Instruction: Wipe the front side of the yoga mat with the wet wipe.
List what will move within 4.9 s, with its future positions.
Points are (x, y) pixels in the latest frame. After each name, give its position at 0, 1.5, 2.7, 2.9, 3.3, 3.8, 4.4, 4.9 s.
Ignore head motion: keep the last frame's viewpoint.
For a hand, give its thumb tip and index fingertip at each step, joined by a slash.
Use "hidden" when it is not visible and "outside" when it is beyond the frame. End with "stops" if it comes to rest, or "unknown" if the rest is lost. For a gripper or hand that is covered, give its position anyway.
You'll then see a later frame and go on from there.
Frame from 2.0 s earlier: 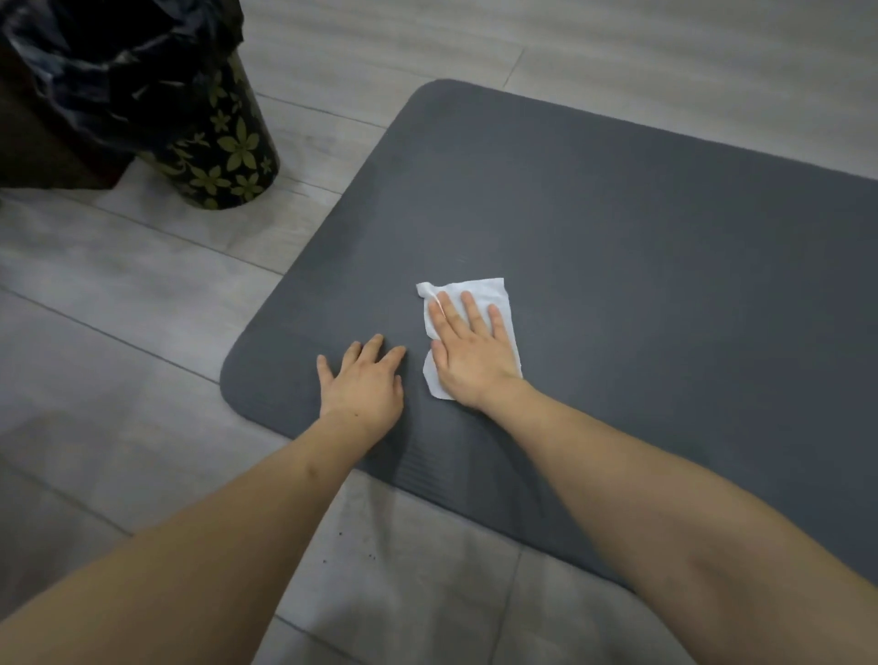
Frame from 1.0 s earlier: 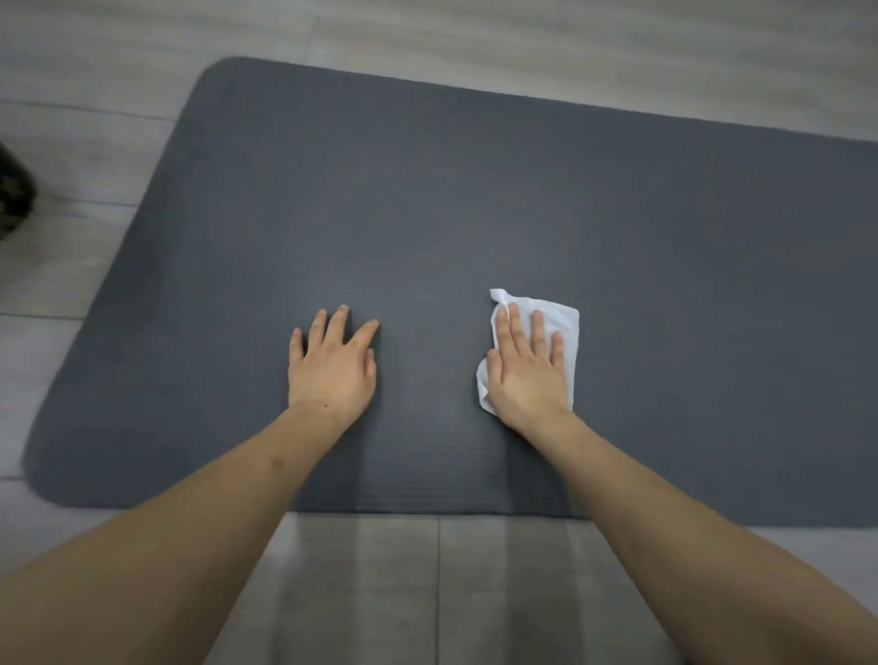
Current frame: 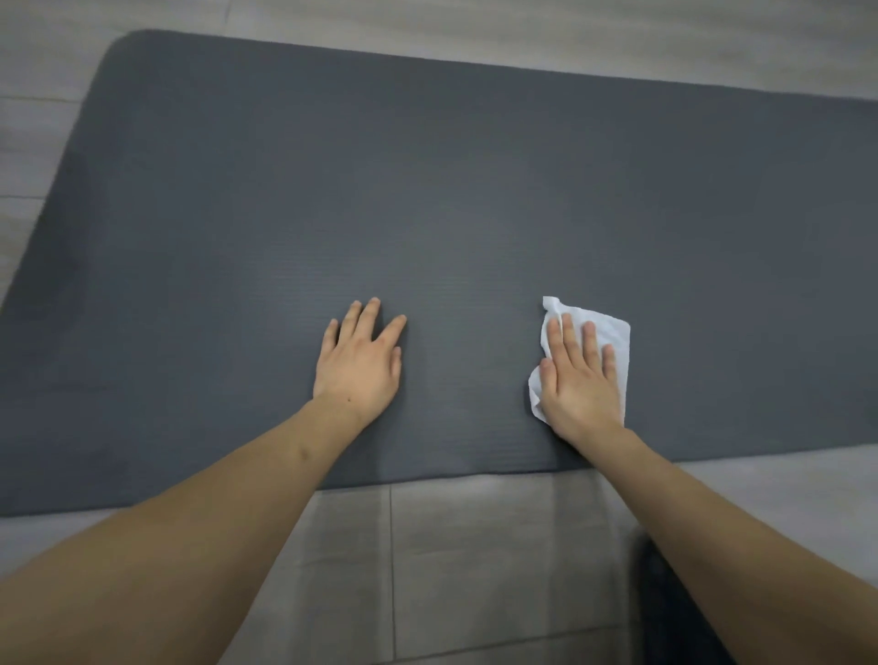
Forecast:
white wet wipe: (582, 366) (491, 383) (245, 368) (261, 410) (172, 449) (184, 457) (139, 447) (221, 398)
left hand: (394, 347)/(398, 313) (330, 367)/(331, 330) (101, 388)/(101, 352) (101, 389)/(101, 356) (57, 447)/(51, 417) outside outside (47, 502)/(1, 489)
right hand: (554, 360)/(560, 317) (461, 389)/(459, 340) (226, 382)/(209, 350) (250, 427)/(221, 397) (150, 476)/(110, 448) (173, 476)/(127, 460) (118, 472)/(71, 458) (209, 425)/(164, 409)

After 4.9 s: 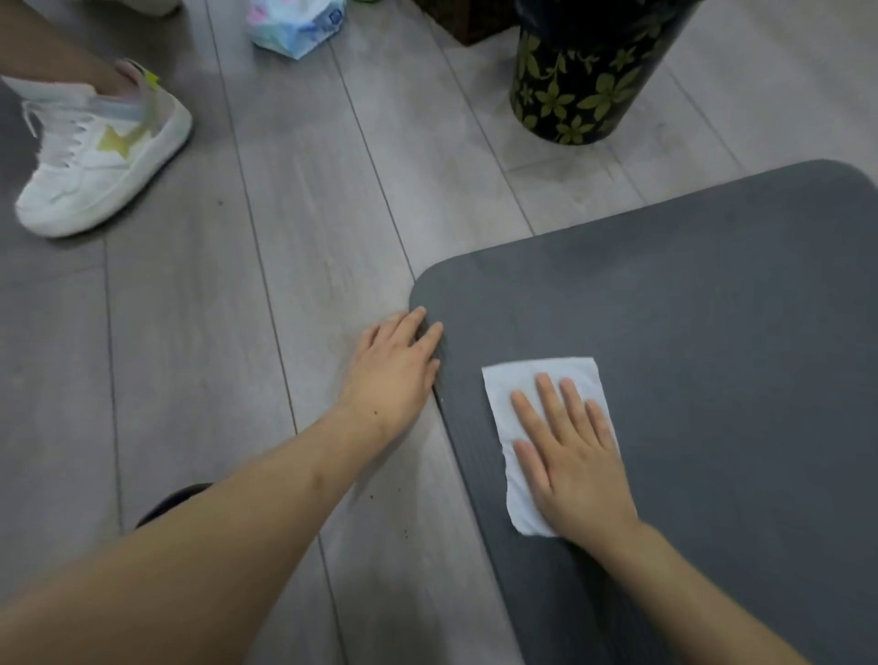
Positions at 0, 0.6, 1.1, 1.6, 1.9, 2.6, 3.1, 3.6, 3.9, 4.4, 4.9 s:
white wet wipe: (553, 441) (531, 412) (491, 452) (529, 387) (587, 429) (606, 400) (590, 391) (597, 272) (699, 440) (635, 261) (658, 346)
left hand: (436, 355)/(434, 318) (439, 350)/(449, 313) (359, 374)/(394, 330) (374, 363)/(412, 323) (488, 341)/(475, 282) (499, 379)/(481, 286) (495, 378)/(479, 285) (514, 372)/(478, 286) (592, 373)/(551, 273) (600, 396)/(560, 283) (603, 396)/(559, 283)
right hand: (525, 442)/(524, 394) (508, 413)/(497, 369) (469, 455)/(448, 417) (507, 384)/(503, 342) (563, 422)/(564, 376) (583, 393)/(577, 350) (568, 389)/(562, 348) (578, 262)/(578, 232) (674, 430)/(675, 388) (611, 249)/(616, 218) (619, 341)/(629, 299)

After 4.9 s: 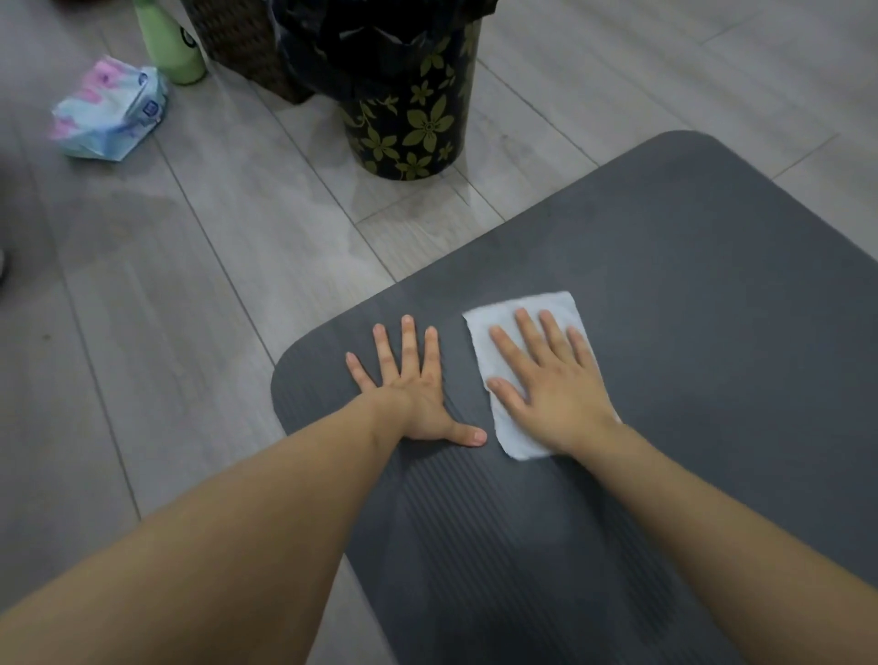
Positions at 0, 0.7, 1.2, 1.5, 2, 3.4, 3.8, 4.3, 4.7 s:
white wet wipe: (539, 372) (507, 276) (591, 368) (541, 264) (598, 296) (764, 470) (837, 361) (871, 308) (796, 332)
left hand: (490, 444)/(427, 330) (490, 444)/(429, 331) (492, 443)/(429, 331) (492, 443)/(429, 330) (494, 441)/(430, 331) (634, 402)/(642, 372) (643, 362)/(652, 342) (635, 358)/(647, 335) (641, 354)/(647, 324)
right hand: (497, 378)/(501, 328) (468, 277)/(478, 238) (550, 365)/(558, 318) (508, 260)/(518, 226) (562, 288)/(576, 250) (739, 439)/(771, 404) (816, 334)/(840, 308) (835, 285)/(857, 261) (773, 318)/(778, 279)

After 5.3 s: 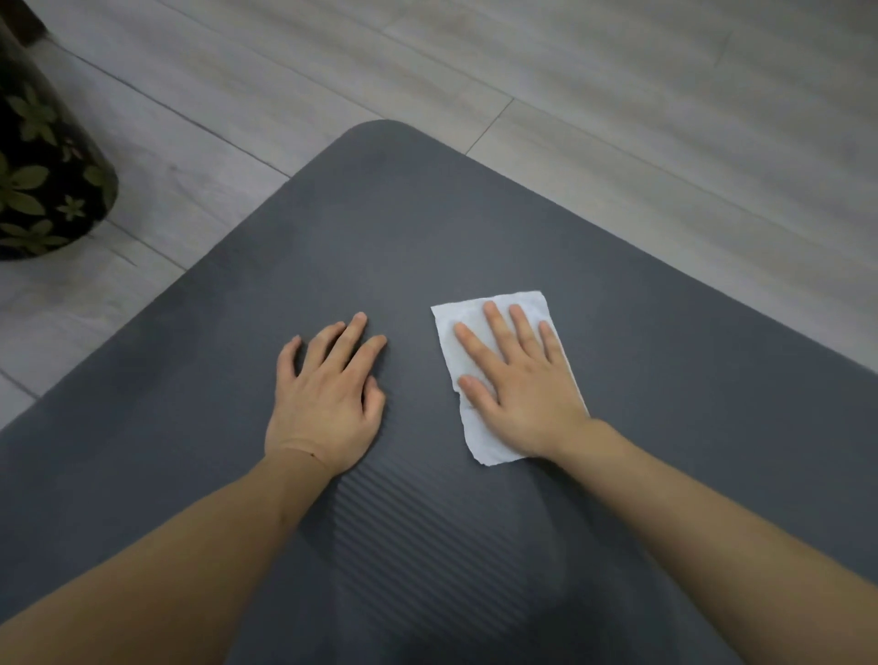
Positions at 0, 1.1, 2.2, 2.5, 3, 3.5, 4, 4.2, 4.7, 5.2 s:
white wet wipe: (506, 373) (416, 324) (386, 321) (320, 257) (415, 300) (418, 275) (476, 221) (390, 166) (413, 153) (434, 165)
left hand: (369, 378)/(373, 341) (361, 370)/(329, 321) (327, 392)/(243, 306) (327, 391)/(242, 304) (329, 390)/(243, 304) (321, 362)/(242, 307) (364, 300)/(278, 247) stops
right hand: (471, 375)/(468, 325) (384, 328)/(367, 289) (360, 329)/(337, 298) (290, 259)/(268, 228) (389, 306)/(367, 273) (393, 273)/(381, 243) (448, 213)/(444, 181) (360, 159)/(359, 131) (384, 140)/(386, 116) (417, 153)/(414, 128)

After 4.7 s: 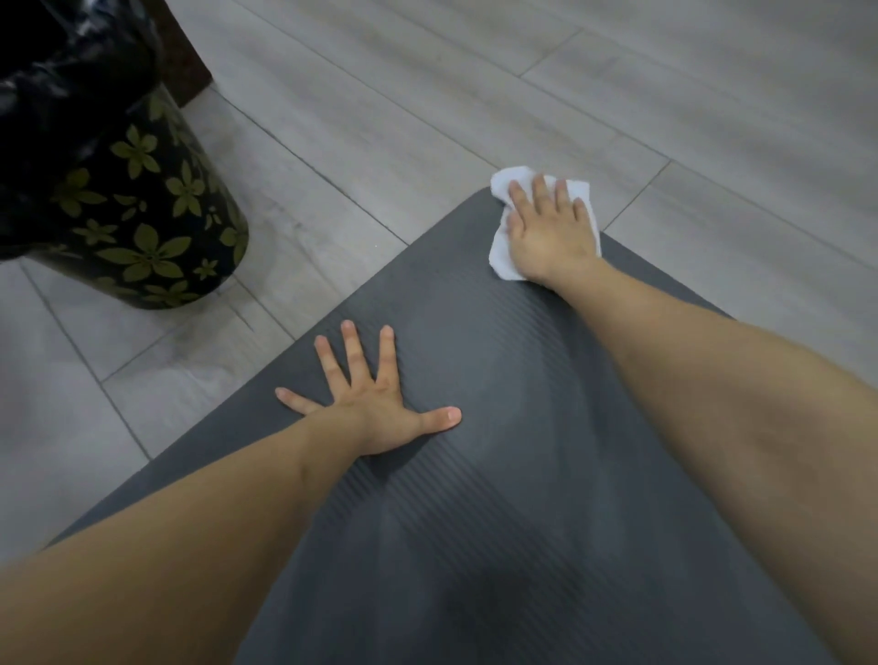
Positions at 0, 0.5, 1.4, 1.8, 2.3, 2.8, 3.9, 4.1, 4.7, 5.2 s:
white wet wipe: (543, 226) (566, 243) (706, 374) (429, 302) (480, 281) (465, 376) (477, 602) (558, 458) (500, 447) (191, 505)
left hand: (471, 417)/(389, 329) (470, 420)/(388, 330) (473, 422)/(391, 330) (303, 405)/(298, 363) (312, 439)/(293, 386) (310, 462)/(312, 398) (350, 541)/(329, 442) (351, 543)/(332, 445) (319, 530)/(311, 452) outside/(44, 612)
right hand: (514, 212)/(518, 181) (549, 230)/(548, 198) (675, 359)/(672, 315) (395, 301)/(388, 264) (456, 274)/(448, 241) (432, 388)/(416, 345) (443, 626)/(405, 569) (539, 467)/(513, 419) (460, 448)/(456, 389) (153, 533)/(129, 488)

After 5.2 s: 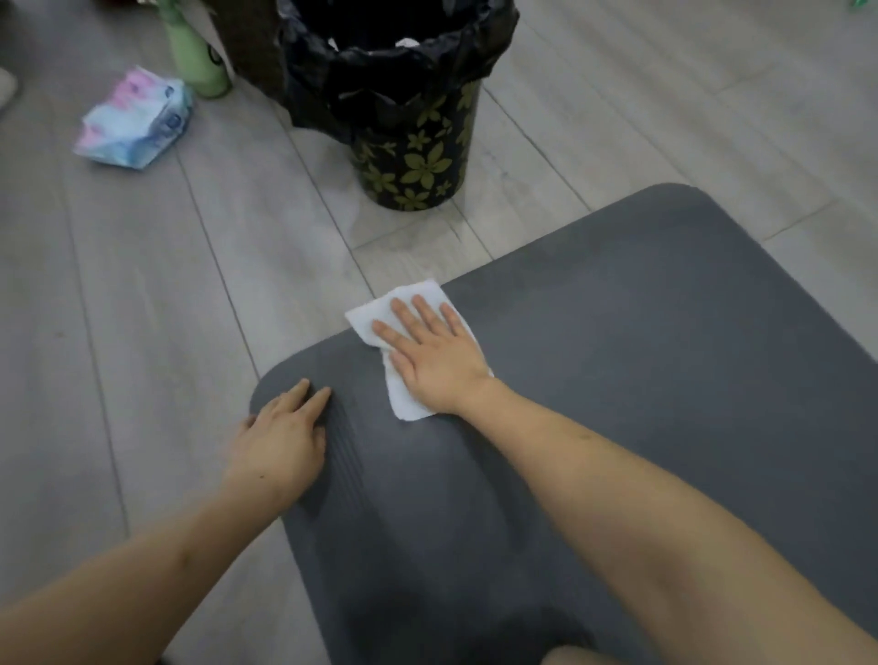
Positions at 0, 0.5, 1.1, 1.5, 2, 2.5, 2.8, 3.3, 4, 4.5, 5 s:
white wet wipe: (418, 344) (409, 354) (383, 367) (365, 556) (319, 453) (564, 375) (459, 472) (591, 346) (513, 415) (575, 562) outside
left hand: (324, 419)/(324, 378) (352, 439)/(331, 376) (272, 462)/(261, 427) (228, 487)/(222, 452) (206, 541)/(201, 502) (348, 476)/(340, 438) (354, 458)/(345, 420) (380, 512)/(376, 419) (379, 510)/(374, 416) (381, 505)/(376, 421) (407, 588)/(435, 545)
right hand: (396, 352)/(380, 321) (383, 356)/(373, 318) (352, 372)/(341, 335) (358, 584)/(314, 569) (297, 484)/(267, 456) (548, 375)/(533, 338) (431, 493)/(410, 450) (561, 340)/(571, 305) (487, 414)/(486, 372) (543, 545)/(566, 497) outside

